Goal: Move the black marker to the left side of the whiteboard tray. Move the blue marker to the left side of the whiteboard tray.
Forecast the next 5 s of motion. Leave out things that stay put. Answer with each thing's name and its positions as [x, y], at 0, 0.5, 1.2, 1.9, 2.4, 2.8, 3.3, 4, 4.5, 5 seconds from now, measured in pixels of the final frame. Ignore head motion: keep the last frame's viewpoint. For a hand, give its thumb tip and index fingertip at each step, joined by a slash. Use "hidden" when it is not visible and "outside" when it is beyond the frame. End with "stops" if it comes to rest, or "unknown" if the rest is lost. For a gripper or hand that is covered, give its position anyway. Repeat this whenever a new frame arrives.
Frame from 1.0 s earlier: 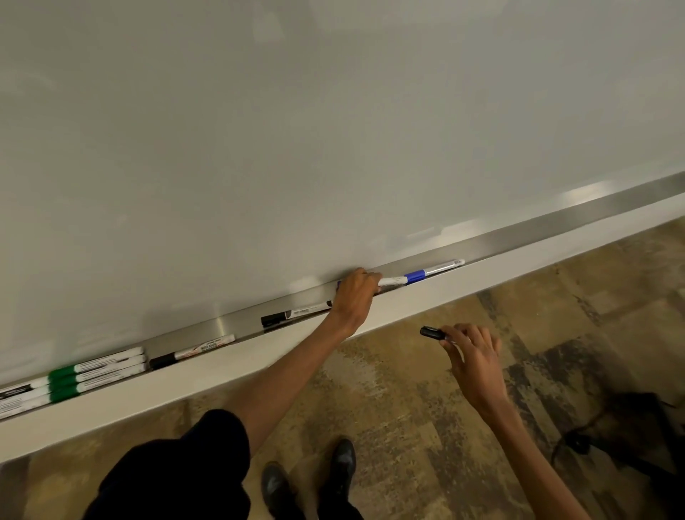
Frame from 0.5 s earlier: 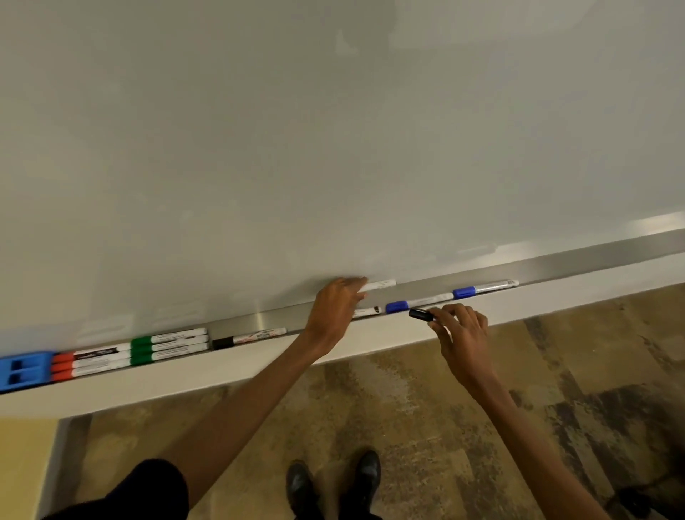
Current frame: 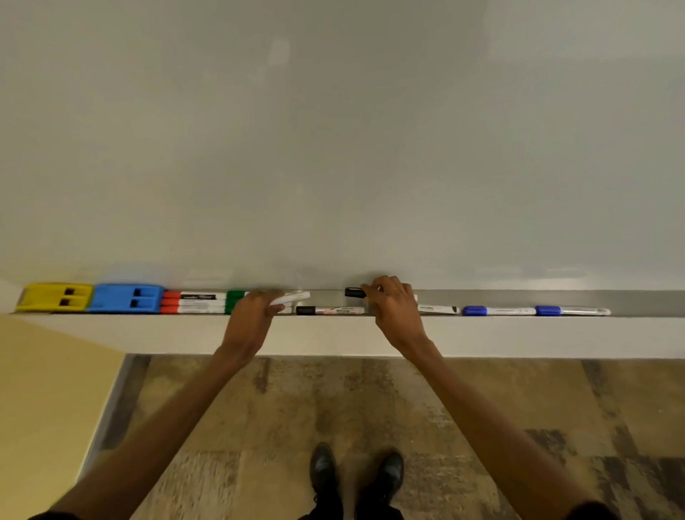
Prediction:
black-capped marker: [380, 294] [334, 300] [330, 303] stops
black-capped marker: [426, 309] [426, 309] [423, 308] [489, 340] [504, 352] [444, 319] [339, 289] [332, 296] stops
blue-capped white marker: [280, 299] [248, 315] [294, 301] [396, 301] [405, 311] stops
left hand: [280, 304]/[283, 294] [248, 325]/[243, 309] [291, 302]/[294, 298] [399, 305]/[398, 305] [403, 318]/[407, 313] [362, 309]/[370, 297] [266, 317]/[267, 304] [273, 317]/[275, 305] [450, 308]/[445, 294] [513, 314]/[510, 307]
right hand: [381, 306]/[366, 288] [336, 311]/[322, 298] [416, 313]/[408, 299] [483, 348]/[481, 333] [499, 360]/[497, 344] [439, 327]/[436, 312] [340, 305]/[327, 288] [345, 312]/[330, 293] [512, 308]/[504, 291] [570, 316]/[562, 300]

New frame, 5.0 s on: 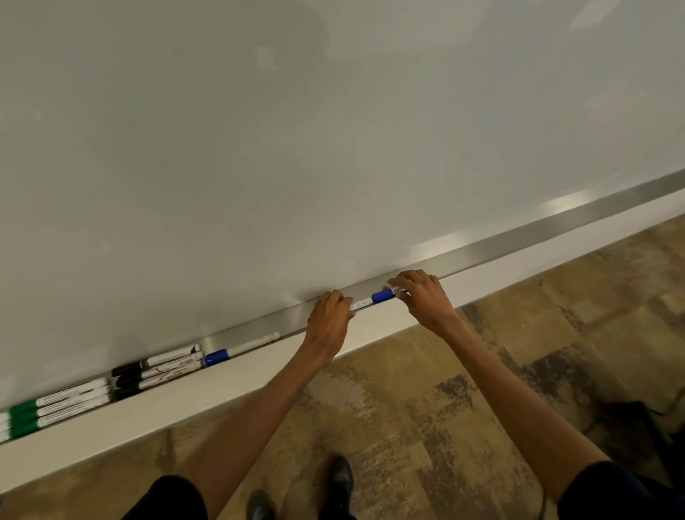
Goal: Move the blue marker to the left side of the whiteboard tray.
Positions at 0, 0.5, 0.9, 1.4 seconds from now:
blue-capped marker with white label: [346, 308] [341, 310] [219, 322] [134, 368]
blue-capped marker with grey label: [405, 288] [398, 286] [303, 304] [245, 334]
left hand: [351, 311]/[349, 305] [345, 308]/[347, 306] [218, 325]/[222, 318] [129, 372]/[136, 359]
right hand: [401, 294]/[391, 282] [395, 291]/[388, 283] [303, 311]/[292, 302] [254, 347]/[233, 339]

